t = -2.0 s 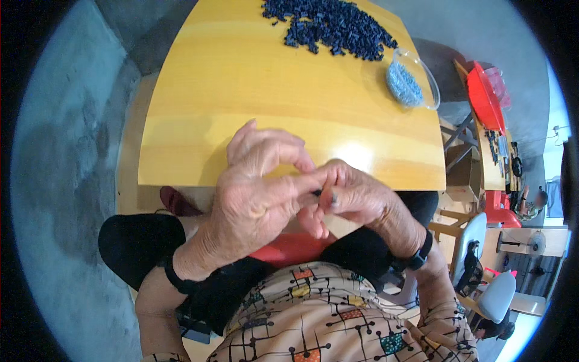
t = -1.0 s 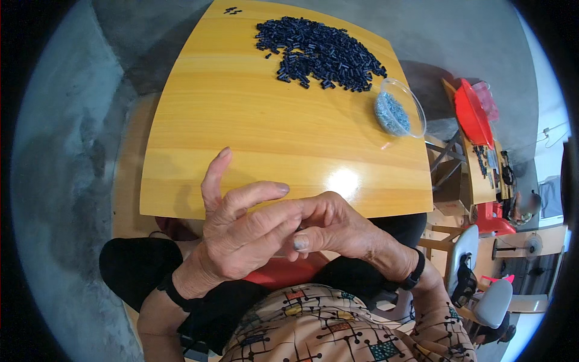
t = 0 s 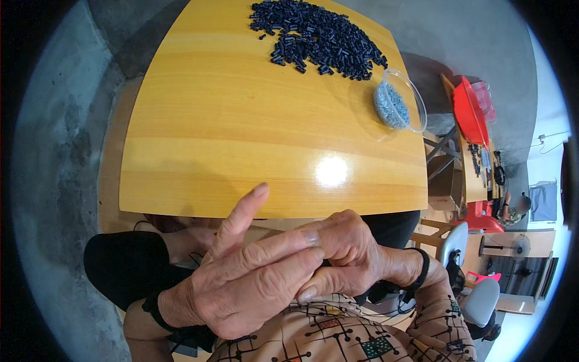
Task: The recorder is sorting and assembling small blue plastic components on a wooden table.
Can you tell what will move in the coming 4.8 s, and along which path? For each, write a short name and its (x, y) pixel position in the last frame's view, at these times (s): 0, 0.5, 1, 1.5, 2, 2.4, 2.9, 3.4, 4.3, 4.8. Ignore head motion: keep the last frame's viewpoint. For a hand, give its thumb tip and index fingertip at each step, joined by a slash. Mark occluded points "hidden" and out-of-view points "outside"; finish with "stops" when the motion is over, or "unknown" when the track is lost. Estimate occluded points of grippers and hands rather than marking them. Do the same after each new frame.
left hand: (305, 278)/(309, 275) (289, 235)/(291, 228) (297, 228)/(303, 221) (288, 227)/(296, 219) (297, 237)/(304, 227) (294, 234)/(307, 223) (292, 241)/(311, 229) (305, 248)/(315, 240) (319, 220)/(333, 197) (287, 139)/(292, 120)
right hand: (299, 298)/(287, 272) (292, 243)/(283, 247) (349, 186)/(294, 252) (325, 204)/(291, 245) (325, 230)/(291, 254) (313, 232)/(290, 249) (302, 241)/(292, 259) (304, 255)/(300, 267) (420, 187)/(413, 173) (447, 143)/(447, 133)

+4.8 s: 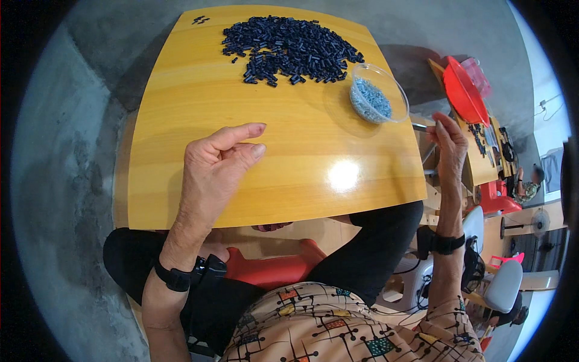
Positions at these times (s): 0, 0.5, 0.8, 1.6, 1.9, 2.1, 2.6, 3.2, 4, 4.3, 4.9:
dark blue plastic sleeve: hidden hidden hidden hidden hidden hidden hidden (270, 100) (279, 135) (279, 135) (270, 136)
right hand: (436, 126)/(435, 116) (302, 87)/(299, 79) (300, 87)/(299, 82) (313, 67)/(307, 62) (294, 73)/(289, 70) (282, 77)/(281, 73) (281, 75)/(277, 71) (273, 102)/(279, 95) (285, 132)/(283, 140) (291, 131)/(285, 138) (308, 137)/(310, 135)

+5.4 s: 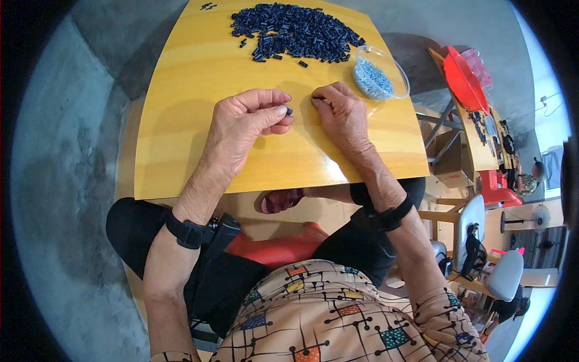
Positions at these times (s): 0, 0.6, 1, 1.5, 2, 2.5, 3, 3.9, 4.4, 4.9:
dark blue plastic sleeve: (289, 110) (292, 107) (303, 113) (304, 127) (304, 124) (300, 117) (296, 110) (292, 109) (293, 110) (295, 112)
left hand: (281, 107)/(287, 100) (288, 106)/(290, 89) (300, 113)/(295, 78) (302, 127)/(295, 89) (297, 128)/(300, 121) (303, 121)/(304, 125) (296, 117)/(297, 107) (291, 114)/(292, 109) unknown
right hand: (320, 102)/(319, 98) (323, 105)/(326, 88) (314, 126)/(311, 101) (305, 139)/(304, 123) (304, 135)/(308, 119) (327, 118)/(329, 102) (351, 88)/(351, 80) (374, 82)/(373, 82) (371, 96)/(369, 93) (385, 76)/(380, 78)

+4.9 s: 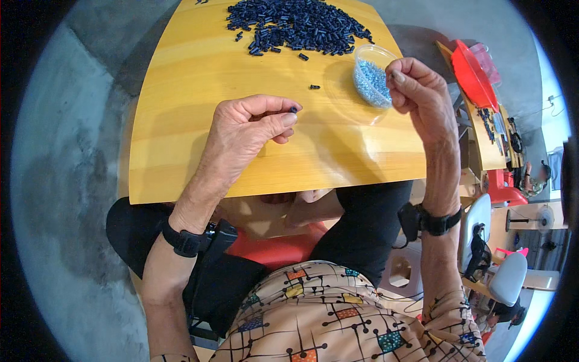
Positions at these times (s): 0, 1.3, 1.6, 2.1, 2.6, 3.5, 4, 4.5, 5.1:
dark blue plastic sleeve: (293, 110) (307, 123) (302, 129) (292, 138) (281, 130) (275, 120) (270, 137) (266, 146) (257, 140)
small silver metal insert: (392, 73) (316, 122) (308, 129) (298, 136) (317, 119) (313, 118) (284, 133) (273, 146) (280, 140)
left hand: (292, 117)/(296, 110) (300, 132)/(303, 123) (295, 138)/(296, 128) (285, 145)/(287, 135) (280, 138)/(282, 130) (269, 123)/(277, 119) (265, 145)/(270, 137) (258, 151)/(264, 143) (250, 147)/(257, 141)
right hand: (393, 71)/(387, 73) (326, 122)/(317, 117) (315, 131)/(309, 126) (303, 138)/(299, 131) (323, 120)/(322, 117) (319, 115)/(315, 111) (289, 132)/(286, 127) (278, 148)/(275, 141) (285, 134)/(279, 134)

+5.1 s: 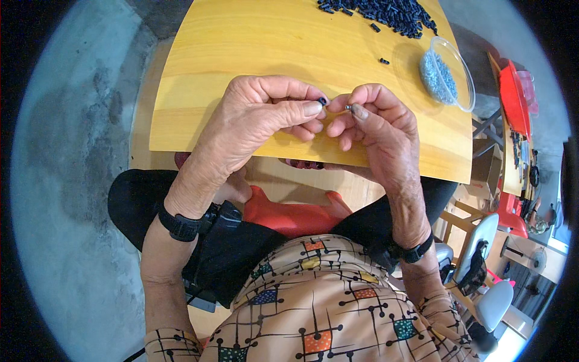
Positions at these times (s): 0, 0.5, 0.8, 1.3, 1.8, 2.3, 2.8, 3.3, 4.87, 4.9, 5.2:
dark blue plastic sleeve: (322, 101) (325, 107) (328, 113) (328, 119) (344, 124) (337, 120) (334, 124) (334, 120) stops
dark blue slotted plastic plug: (385, 62) (385, 62) (385, 62) (385, 62) (385, 62) (385, 62) (385, 62) (385, 62) (351, 119) (351, 120) (345, 119)
small silver metal insert: (349, 108) (347, 107) (337, 110) (338, 113) (340, 117) (341, 120) (338, 124) (337, 120) (336, 122) (336, 122) hidden
left hand: (315, 107)/(321, 102) (317, 111)/(323, 107) (321, 120)/(325, 111) (321, 124)/(323, 116) (337, 130)/(343, 124) (327, 121)/(333, 114) (328, 125)/(334, 118) (327, 119)/(334, 112) (323, 125)/(328, 118) stops
right hand: (357, 103)/(349, 101) (351, 104)/(338, 96) (346, 105)/(339, 88) (336, 117)/(335, 94) (345, 119)/(327, 105) (352, 116)/(329, 100) (342, 123)/(326, 107) (340, 120)/(327, 105) (364, 117)/(350, 104) (363, 118)/(349, 105) (360, 118)/(352, 110)

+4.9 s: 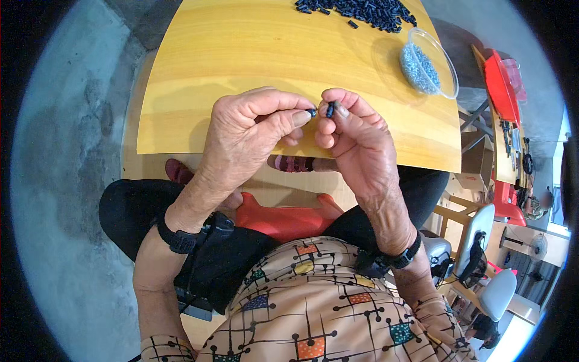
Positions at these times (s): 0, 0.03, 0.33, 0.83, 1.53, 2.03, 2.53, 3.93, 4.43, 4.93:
dark blue plastic sleeve: (311, 112) (311, 113) (311, 110) (309, 113) (309, 126) (305, 124) (311, 123) (327, 126) (336, 124) (339, 126)
dark blue slotted plastic plug: (330, 110) (330, 110) (324, 109) (320, 114) (317, 127) (312, 126) (317, 123) (335, 129) (343, 136) (343, 137)
left hand: (302, 117)/(307, 110) (303, 117)/(308, 110) (302, 114)/(306, 107) (300, 117)/(303, 110) (301, 127)/(303, 124) (298, 125)/(301, 125) (304, 123)/(306, 122) (315, 121)/(314, 84) (328, 109)/(323, 74) (327, 114)/(331, 125)
right hand: (342, 106)/(328, 94) (342, 107)/(327, 95) (339, 107)/(330, 100) (331, 114)/(324, 108) (323, 130)/(322, 121) (319, 125)/(315, 121) (317, 125)/(317, 115) (330, 135)/(317, 101) (334, 147)/(327, 108) (335, 148)/(333, 109)

